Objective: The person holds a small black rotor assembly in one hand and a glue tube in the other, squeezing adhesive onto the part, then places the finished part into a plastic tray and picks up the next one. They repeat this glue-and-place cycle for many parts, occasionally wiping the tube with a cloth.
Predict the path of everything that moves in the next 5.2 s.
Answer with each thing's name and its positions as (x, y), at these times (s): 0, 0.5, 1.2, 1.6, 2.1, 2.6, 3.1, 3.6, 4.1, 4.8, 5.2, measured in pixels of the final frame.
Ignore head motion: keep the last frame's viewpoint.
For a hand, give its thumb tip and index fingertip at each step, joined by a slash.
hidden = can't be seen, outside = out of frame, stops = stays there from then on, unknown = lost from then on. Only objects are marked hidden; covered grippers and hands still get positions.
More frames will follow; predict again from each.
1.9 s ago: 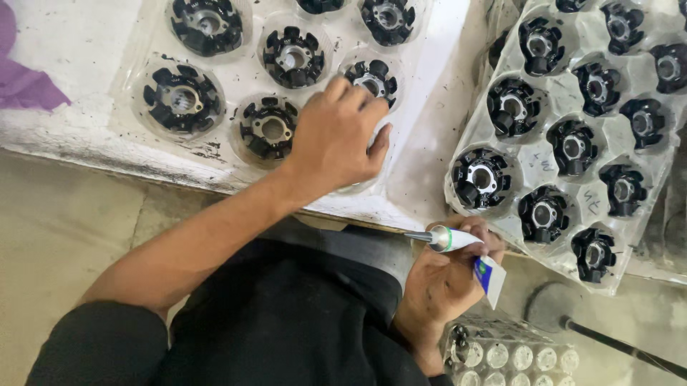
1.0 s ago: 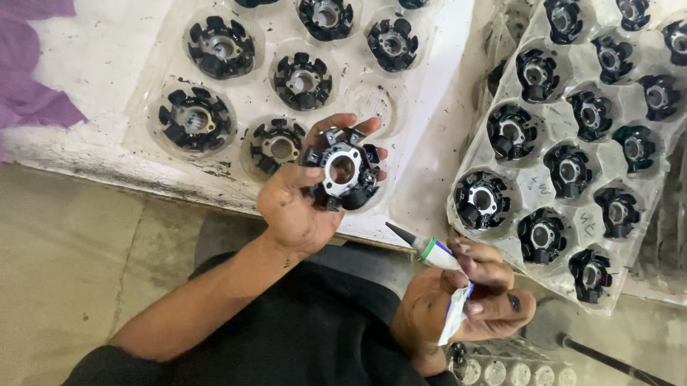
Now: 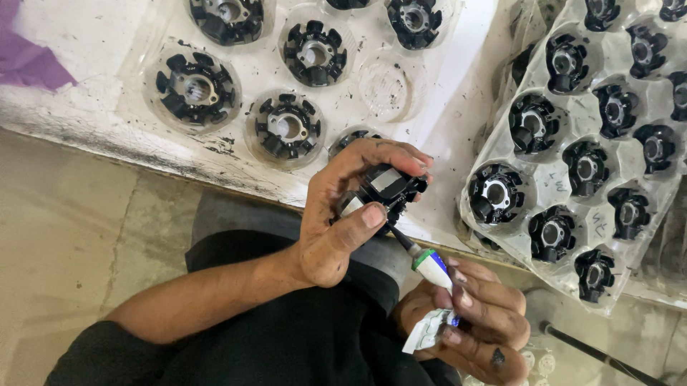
white and blue glue tube: (434, 272) (435, 300) (449, 305) (431, 320) (425, 298) (450, 286) (476, 289) (473, 272) (438, 260) (404, 294) (405, 335)
black rotor assembly: (382, 195) (371, 231) (371, 239) (378, 245) (378, 234) (370, 211) (423, 139) (392, 87) stops
left hand: (375, 211)/(407, 176) (359, 233)/(392, 197) (340, 211)/(381, 197) (354, 222)/(391, 208) (357, 211)/(392, 201) (343, 186)/(381, 178) (439, 107)/(433, 105) (445, 219)/(454, 210) (426, 261)/(433, 244) (393, 290)/(399, 285) (400, 341)/(396, 335)
right hand: (443, 293)/(461, 318) (440, 328)/(473, 352) (456, 317)/(475, 324) (406, 354)/(453, 354) (404, 331)/(435, 335) (459, 297)/(478, 316) (483, 296)/(499, 288) (473, 274)/(484, 259) (443, 258)/(451, 251) (403, 293)/(417, 285) (405, 335)/(418, 322)

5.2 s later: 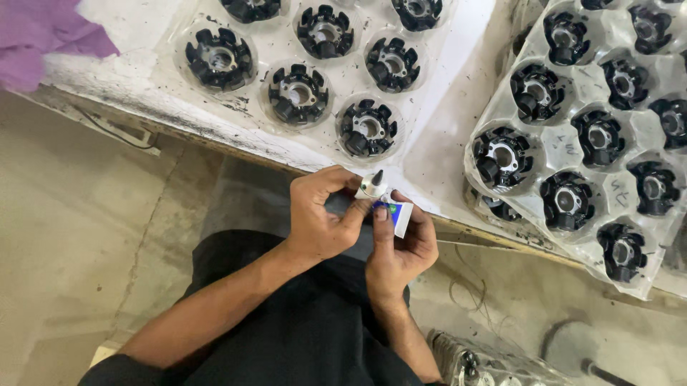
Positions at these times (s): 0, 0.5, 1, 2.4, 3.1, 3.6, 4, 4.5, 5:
white and blue glue tube: (380, 199) (436, 211) (436, 80) outside outside outside outside outside outside
left hand: (370, 191)/(365, 182) (438, 218)/(440, 184) (438, 64)/(418, 59) outside outside outside outside outside outside
right hand: (383, 212)/(398, 199) (441, 217)/(456, 202) (453, 108)/(445, 98) outside outside outside outside outside outside

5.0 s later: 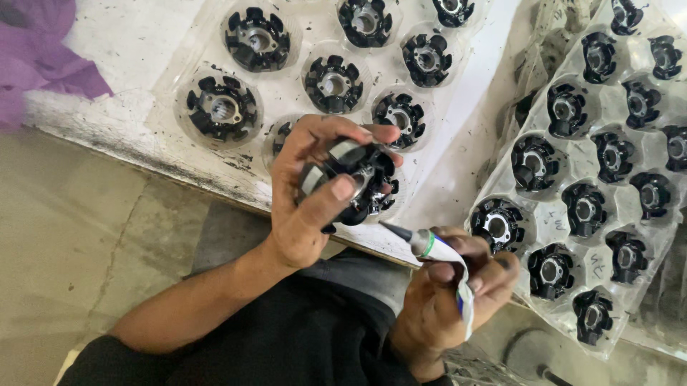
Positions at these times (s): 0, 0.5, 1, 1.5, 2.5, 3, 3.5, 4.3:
white and blue glue tube: (442, 251) (401, 285) (381, 283) (389, 290) (443, 284) (478, 226) (467, 146) (530, 184)
black rotor assembly: (350, 182) (335, 205) (331, 210) (339, 206) (337, 147) outside outside outside
black rotor assembly: hidden hidden hidden hidden hidden hidden outside (363, 17)
left hand: (349, 179)/(358, 141) (344, 229)/(351, 177) (337, 236)/(344, 189) (341, 228)/(352, 187) (320, 124)/(341, 98) outside outside outside
right hand: (444, 262)/(478, 274) (389, 287)/(435, 312) (366, 297)/(402, 322) (391, 282)/(408, 322) (461, 315)/(481, 319) (497, 228)/(507, 240) (479, 142)/(492, 166) (568, 185)/(588, 241)

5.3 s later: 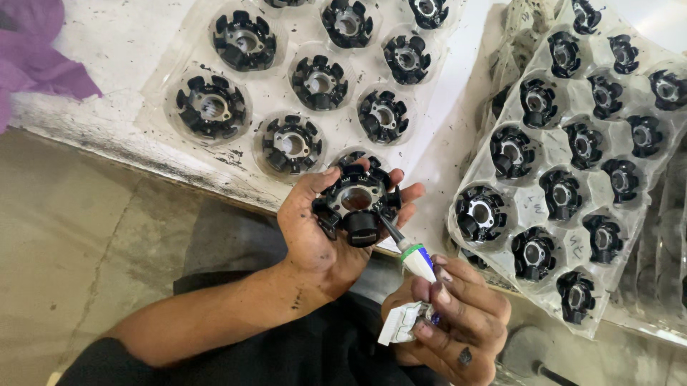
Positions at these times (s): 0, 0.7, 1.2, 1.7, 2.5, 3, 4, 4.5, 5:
white and blue glue tube: (421, 269) (422, 258) (449, 264) (387, 247) (356, 242) (359, 250) (415, 212) (400, 171) (397, 128)
black rotor assembly: (356, 202) (362, 198) (346, 158) (309, 150) (298, 158) (300, 157) (295, 27) hidden hidden
left hand: (331, 170)/(366, 164) (335, 166)/(372, 159) (312, 128)/(360, 111) (305, 167)/(336, 135) (295, 169)/(325, 148) (292, 166)/(325, 150) outside unknown
right hand: (419, 278)/(431, 315) (407, 275)/(436, 303) (461, 275)/(485, 277) (382, 253)/(416, 267) (346, 240)/(369, 266) (341, 263)/(369, 280) (419, 212)/(439, 218) (404, 166)/(409, 166) (399, 120)/(411, 136)

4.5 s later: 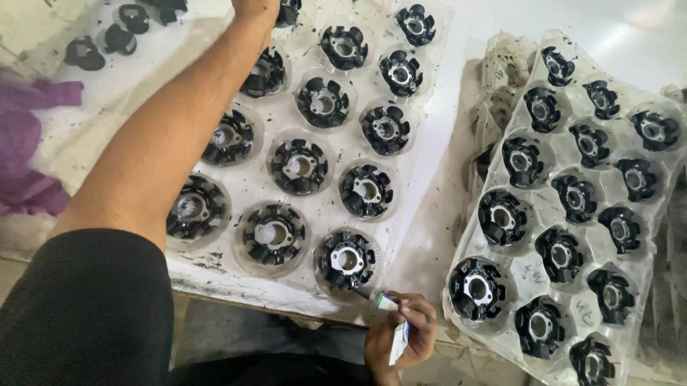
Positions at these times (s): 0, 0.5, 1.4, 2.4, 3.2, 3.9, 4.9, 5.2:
white and blue glue tube: (394, 314) (385, 269) outside outside outside outside outside outside
black rotor assembly: (322, 103) (322, 103) (308, 218) (323, 317) (330, 310) (312, 304) (319, 309) (325, 315)
right hand: (398, 307)/(404, 307) (387, 260)/(403, 279) outside outside outside outside outside outside

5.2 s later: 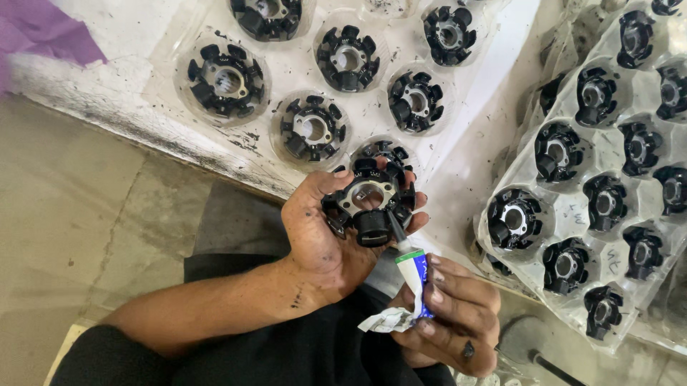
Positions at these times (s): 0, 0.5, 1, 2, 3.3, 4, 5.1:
white and blue glue tube: (414, 278) (418, 286) (449, 268) (449, 167) (462, 281) (452, 309) (467, 288)
black rotor assembly: (368, 199) (366, 200) (349, 126) outside stops
black rotor assembly: hidden hidden hidden outside (420, 202) (415, 233) (400, 213)
left hand: (340, 173)/(386, 163) (340, 176)/(388, 170) (336, 88)/(380, 93) outside (395, 169)/(435, 164) (392, 202)/(432, 193) (379, 176)/(420, 167)
right hand: (407, 300)/(435, 320) (400, 318)/(431, 333) (447, 284)/(468, 303) (449, 166)/(460, 190) (455, 275)/(489, 304) (431, 319)/(471, 346) (472, 293)/(493, 313)

